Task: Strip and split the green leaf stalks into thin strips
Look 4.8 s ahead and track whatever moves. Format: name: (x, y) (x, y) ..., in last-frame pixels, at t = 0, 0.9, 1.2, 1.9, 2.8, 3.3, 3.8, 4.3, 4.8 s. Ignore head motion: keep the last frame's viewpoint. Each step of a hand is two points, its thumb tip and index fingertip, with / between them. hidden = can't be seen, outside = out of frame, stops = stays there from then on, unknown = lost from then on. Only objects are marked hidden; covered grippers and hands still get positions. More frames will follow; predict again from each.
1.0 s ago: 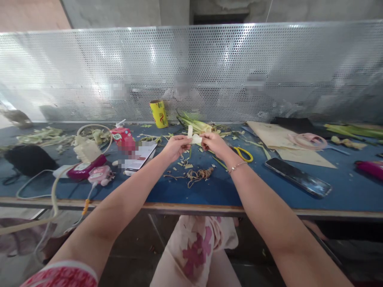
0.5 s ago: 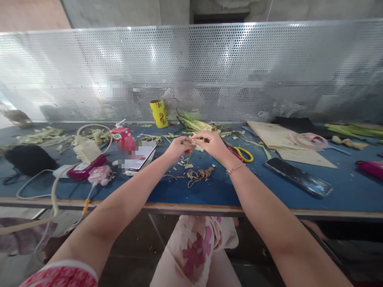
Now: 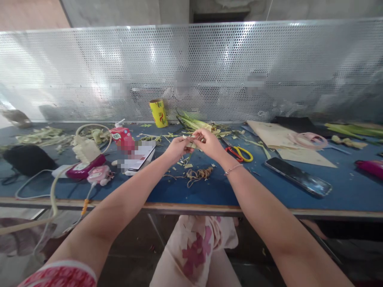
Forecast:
left hand: (195, 138)/(195, 141) (199, 146)/(197, 148) (197, 143)/(191, 142) (192, 137)/(189, 140) (193, 146)/(193, 136) (191, 141)/(186, 138) (193, 139)/(189, 137) (191, 140)/(187, 137) (189, 139)/(186, 136)
right hand: (194, 141)/(192, 137) (195, 134)/(193, 137) (195, 132)/(192, 134) (192, 143)/(194, 139) (196, 137)/(197, 138) (195, 138)/(193, 139) (195, 138)/(195, 143) (200, 129)/(198, 132) (195, 136)/(196, 144)

